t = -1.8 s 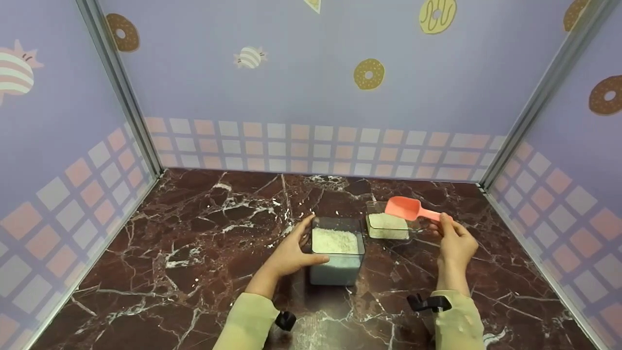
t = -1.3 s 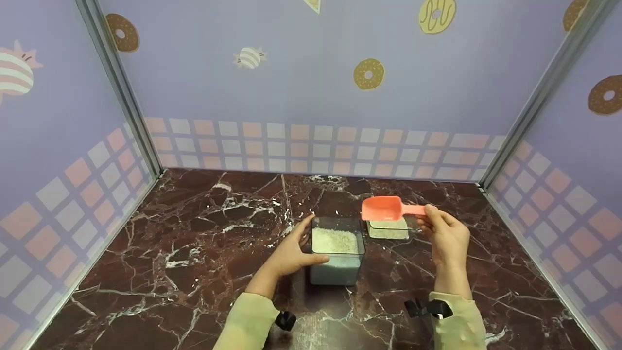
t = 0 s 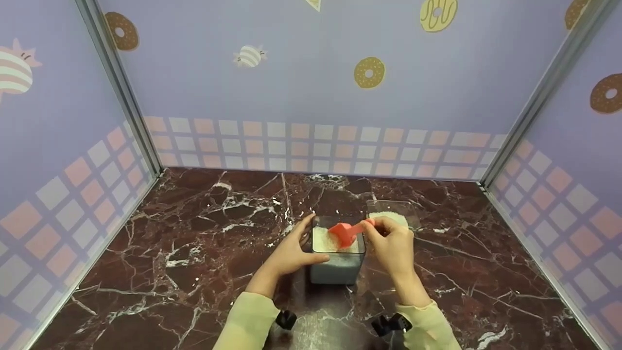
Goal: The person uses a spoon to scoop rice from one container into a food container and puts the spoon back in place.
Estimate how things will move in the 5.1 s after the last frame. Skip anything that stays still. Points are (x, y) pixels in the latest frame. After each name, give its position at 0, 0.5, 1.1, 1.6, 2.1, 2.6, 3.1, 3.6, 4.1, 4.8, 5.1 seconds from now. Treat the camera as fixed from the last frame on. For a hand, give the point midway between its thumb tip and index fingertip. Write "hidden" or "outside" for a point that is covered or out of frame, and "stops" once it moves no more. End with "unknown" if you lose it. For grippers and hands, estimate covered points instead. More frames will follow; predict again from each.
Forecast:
coral pink plastic scoop: (348, 232) (343, 234) (340, 235) (344, 231) (347, 228) (354, 223) (390, 209) (405, 213) (411, 213) (419, 208) (411, 200)
right hand: (361, 220) (362, 220) (360, 222) (366, 221) (369, 221) (376, 218) (412, 212) (425, 217) (430, 215) (436, 212) (438, 205)

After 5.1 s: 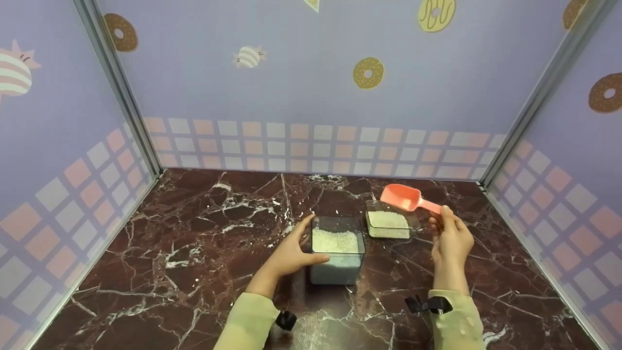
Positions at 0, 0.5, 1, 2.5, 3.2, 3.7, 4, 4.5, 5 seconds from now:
coral pink plastic scoop: (410, 200) (367, 222) (349, 239) (343, 233) (351, 227) (370, 218) (399, 211) (425, 215) (425, 211)
right hand: (437, 205) (393, 208) (368, 221) (366, 222) (370, 221) (392, 213) (423, 211) (447, 216) (438, 213)

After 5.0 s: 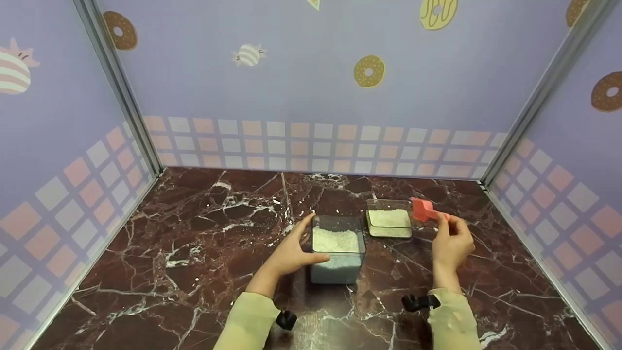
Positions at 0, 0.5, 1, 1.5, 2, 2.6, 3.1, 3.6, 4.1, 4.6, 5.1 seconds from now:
coral pink plastic scoop: (426, 210) (421, 203) (378, 209) (348, 230) (340, 232) (338, 235) (344, 231) (347, 228) (370, 214) (407, 208) (408, 210)
right hand: (439, 212) (444, 208) (410, 202) (367, 217) (359, 221) (358, 220) (367, 219) (371, 218) (395, 210) (430, 212) (423, 211)

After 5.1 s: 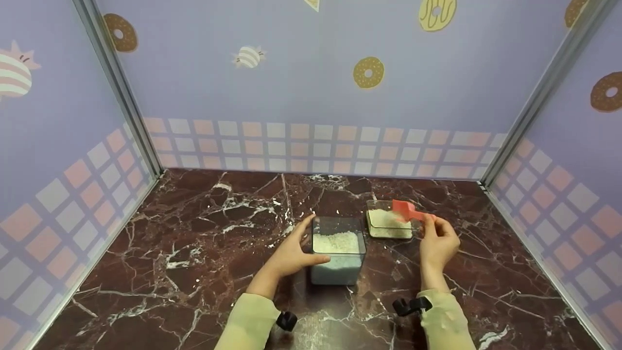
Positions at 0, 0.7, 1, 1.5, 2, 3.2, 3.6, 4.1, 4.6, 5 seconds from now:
coral pink plastic scoop: (408, 211) (407, 202) (388, 203) (354, 238) (346, 241) (342, 236) (345, 232) (348, 229) (373, 215) (406, 208)
right hand: (423, 212) (430, 204) (417, 201) (372, 220) (365, 223) (365, 222) (368, 221) (372, 219) (398, 212) (429, 213)

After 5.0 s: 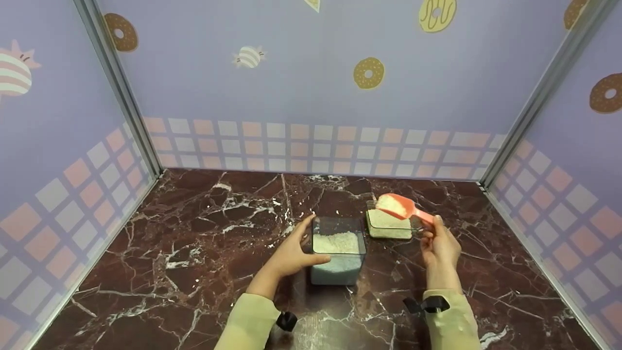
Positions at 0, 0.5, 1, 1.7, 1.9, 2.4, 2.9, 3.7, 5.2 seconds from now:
coral pink plastic scoop: (406, 208) (418, 213) (423, 209) (397, 203) (375, 213) (351, 229) (346, 235) (338, 239) (360, 223)
right hand: (429, 213) (436, 215) (433, 213) (427, 205) (405, 205) (353, 228) (354, 224) (359, 223) (382, 217)

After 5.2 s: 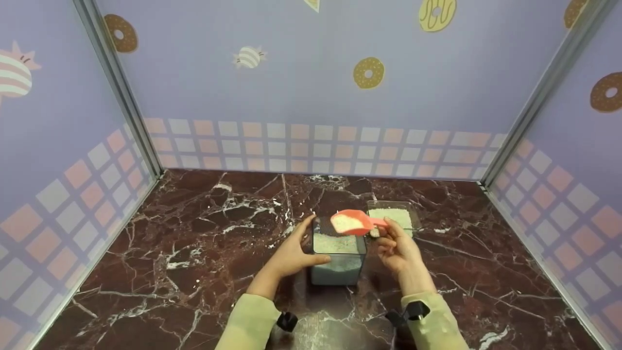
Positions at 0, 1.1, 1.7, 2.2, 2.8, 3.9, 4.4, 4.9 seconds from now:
coral pink plastic scoop: (361, 223) (411, 213) (411, 204) (375, 213) (348, 230) (347, 241) (343, 242) (340, 242)
right hand: (382, 217) (420, 211) (435, 210) (406, 205) (351, 218) (365, 224) (365, 227) (360, 229)

